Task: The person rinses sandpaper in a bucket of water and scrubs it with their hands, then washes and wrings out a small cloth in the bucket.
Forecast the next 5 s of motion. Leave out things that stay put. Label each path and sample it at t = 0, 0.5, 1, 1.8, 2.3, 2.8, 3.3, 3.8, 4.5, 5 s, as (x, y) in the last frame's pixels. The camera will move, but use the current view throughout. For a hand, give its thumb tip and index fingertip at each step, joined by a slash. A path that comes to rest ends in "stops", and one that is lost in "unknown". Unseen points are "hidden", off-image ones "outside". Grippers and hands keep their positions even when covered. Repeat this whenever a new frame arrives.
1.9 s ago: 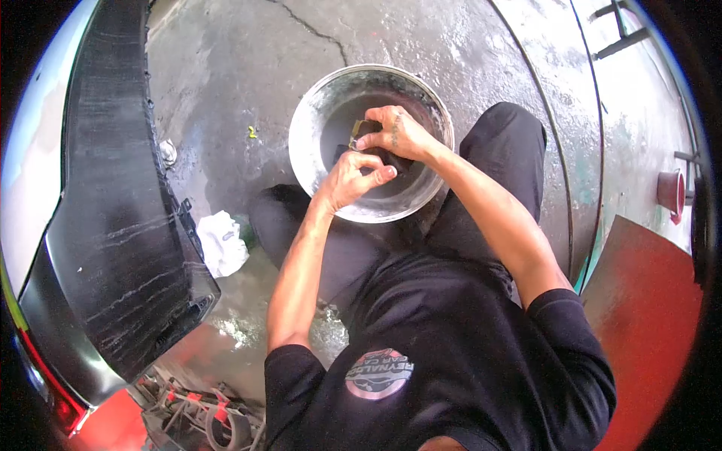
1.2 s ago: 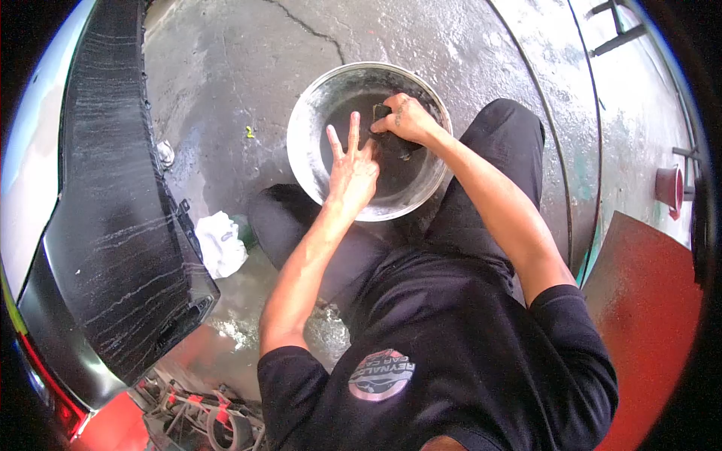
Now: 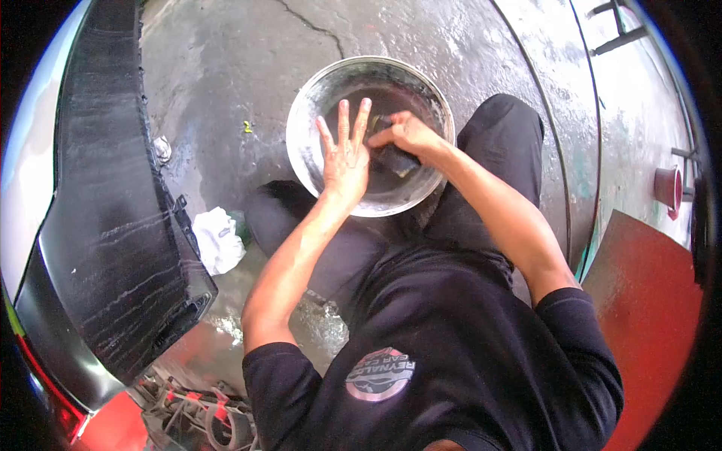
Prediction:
dark sandpaper sheet with yellow backing: (391, 147) (402, 117) (387, 141) (383, 149) (416, 133) (387, 145) (392, 142) (387, 138) stops
left hand: (357, 156)/(365, 134) (362, 153)/(374, 115) (369, 151)/(375, 118) (351, 163)/(357, 160) (356, 158)/(381, 130) (362, 147)/(364, 143) (364, 149)/(345, 127) (358, 150)/(327, 110) (358, 149)/(317, 111) (365, 150)/(331, 112)
right hand: (377, 137)/(384, 128) (386, 101)/(387, 95) (373, 124)/(380, 115) (364, 136)/(373, 128) (397, 119)/(394, 108) (373, 143)/(371, 134) (374, 129)/(374, 122) (372, 131)/(372, 123) (367, 138)/(368, 132) (371, 129)/(375, 119)

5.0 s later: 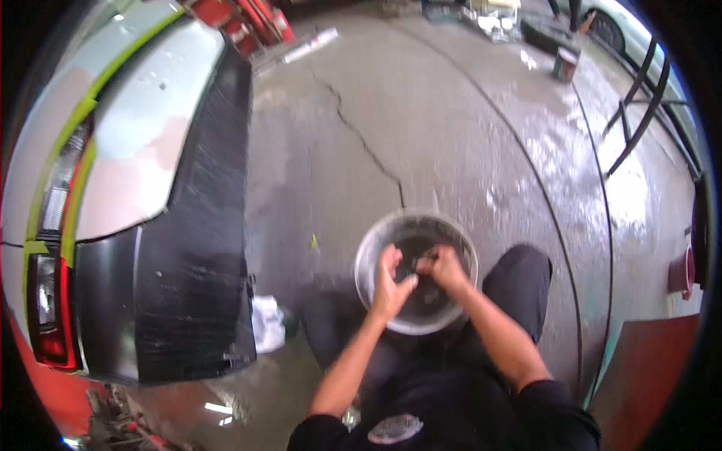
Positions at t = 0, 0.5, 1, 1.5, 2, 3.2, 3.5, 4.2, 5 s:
dark sandpaper sheet with yellow backing: (426, 276) (430, 281) (423, 274) (419, 284) hidden hidden (422, 295) (418, 266) (408, 260)
left hand: (410, 281)/(392, 248) (405, 273)/(397, 273) (402, 271)/(402, 271) (404, 273)/(404, 265) (405, 284)/(405, 276) (420, 306)/(421, 300) (415, 301)/(415, 299) (416, 253)/(418, 255) (396, 246)/(399, 250)
right hand: (418, 266)/(421, 259) (419, 270)/(419, 264) (415, 261)/(417, 256) (417, 283)/(415, 281) (430, 264)/(429, 262) (434, 287)/(431, 284) (444, 297)/(440, 292) (422, 255)/(426, 244) (421, 245)/(421, 245)

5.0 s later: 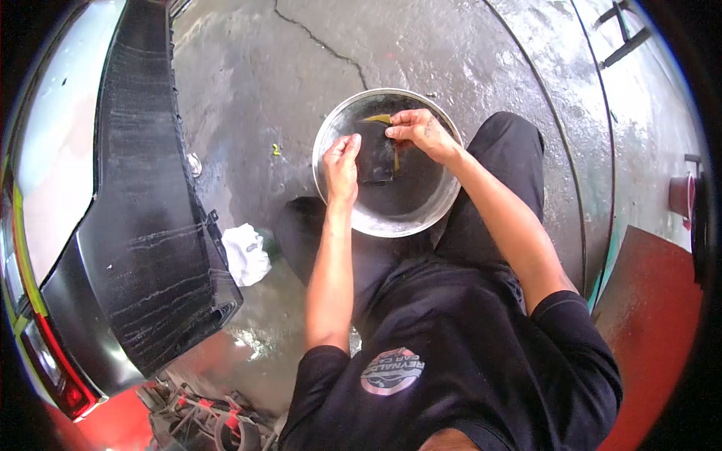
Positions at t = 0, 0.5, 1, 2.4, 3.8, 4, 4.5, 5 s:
dark sandpaper sheet with yellow backing: (376, 151) (383, 146) (390, 146) (396, 148) (399, 153) (396, 163) (385, 162) (386, 168)
left hand: (357, 137)/(361, 141) (364, 137)/(362, 135) (374, 141)/(366, 138) (315, 136)/(331, 157) (319, 139)/(334, 149) (318, 140)/(334, 140) (311, 139)/(327, 123) (318, 134)/(343, 113)
right hand: (388, 131)/(388, 130) (388, 124)/(396, 130) (387, 130)/(386, 125) (395, 131)/(393, 129) (381, 142)/(379, 133) (379, 149)/(375, 139) (370, 144)/(376, 141) (373, 149)/(375, 145)

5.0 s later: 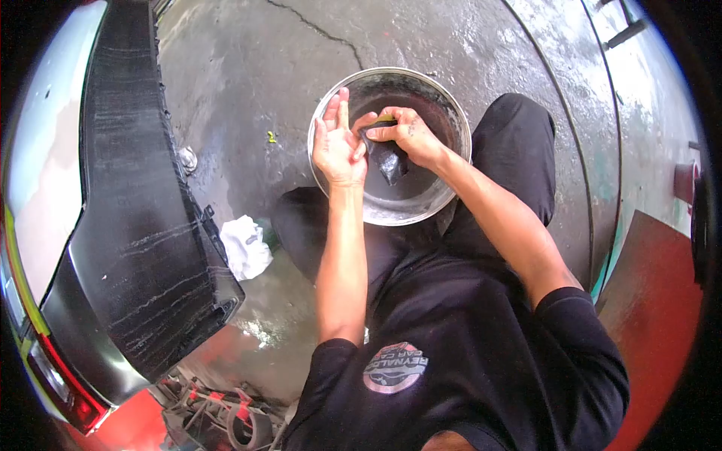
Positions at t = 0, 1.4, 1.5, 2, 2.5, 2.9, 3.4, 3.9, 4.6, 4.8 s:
dark sandpaper sheet with yellow backing: (387, 152) (398, 161) (396, 155) (392, 162) (400, 140) (392, 152) (399, 139) (396, 140) (399, 149) (399, 151)
left hand: (311, 119)/(338, 96) (321, 120)/(334, 89) (321, 121)/(335, 90) (330, 119)/(330, 96) (374, 151)/(378, 157) (408, 186)/(392, 192) (401, 197)/(390, 199) (399, 191)/(385, 201) (379, 188)/(383, 181) (330, 155)/(315, 136)
right hand: (372, 133)/(374, 128) (379, 149)/(378, 142) (377, 136)/(378, 131) (371, 149)/(377, 145) (385, 121)/(386, 114) (373, 142)/(381, 135) (381, 121)/(388, 112) (381, 128)/(382, 113) (379, 139)/(380, 127) (378, 138)/(377, 130)

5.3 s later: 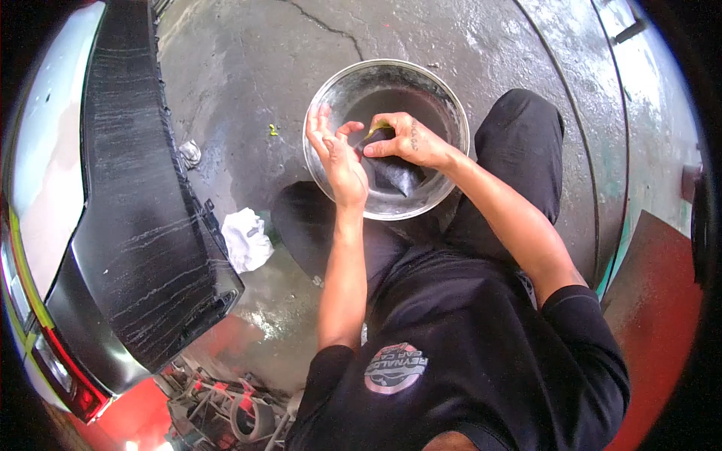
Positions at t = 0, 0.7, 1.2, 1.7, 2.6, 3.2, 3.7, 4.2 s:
left hand: (323, 141)/(315, 103) (318, 146)/(304, 109) (285, 137)/(311, 114) (309, 136)/(332, 130) (328, 136)/(332, 112) (320, 128)/(325, 104) (342, 133)/(341, 105) (350, 144)/(337, 121)
right hand: (368, 154)/(371, 142) (367, 139)/(372, 131) (371, 140)/(373, 130) (367, 139)/(371, 134) (370, 146)/(378, 141) (368, 138)/(375, 134) stops

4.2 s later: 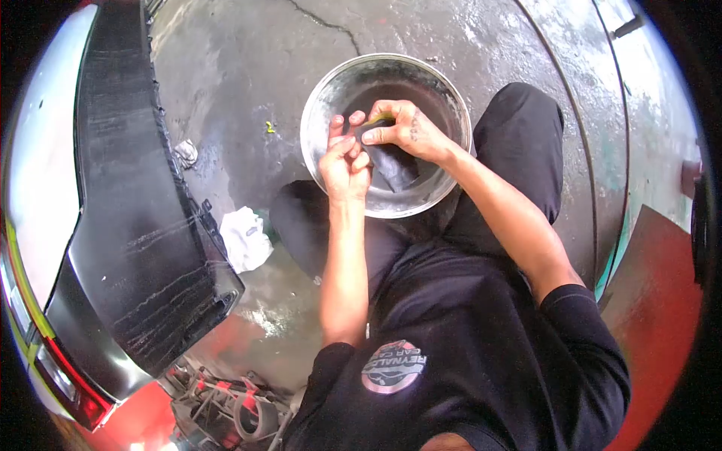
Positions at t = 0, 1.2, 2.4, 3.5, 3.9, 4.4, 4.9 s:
dark sandpaper sheet with yellow backing: (388, 156) (392, 162) (400, 134) (400, 132) (393, 130) (390, 137) (390, 140)
left hand: (350, 140)/(335, 117) (322, 127)/(333, 104) (337, 121)/(353, 110) (322, 119)/(355, 99) (345, 121)/(362, 101) (352, 121)/(357, 94) (340, 121)/(349, 96)
right hand: (365, 138)/(371, 130) (365, 147)/(375, 142) (380, 110)/(390, 107) (381, 112)/(385, 108) (375, 109)/(384, 108) (373, 113)/(382, 110) (368, 120)/(375, 115)

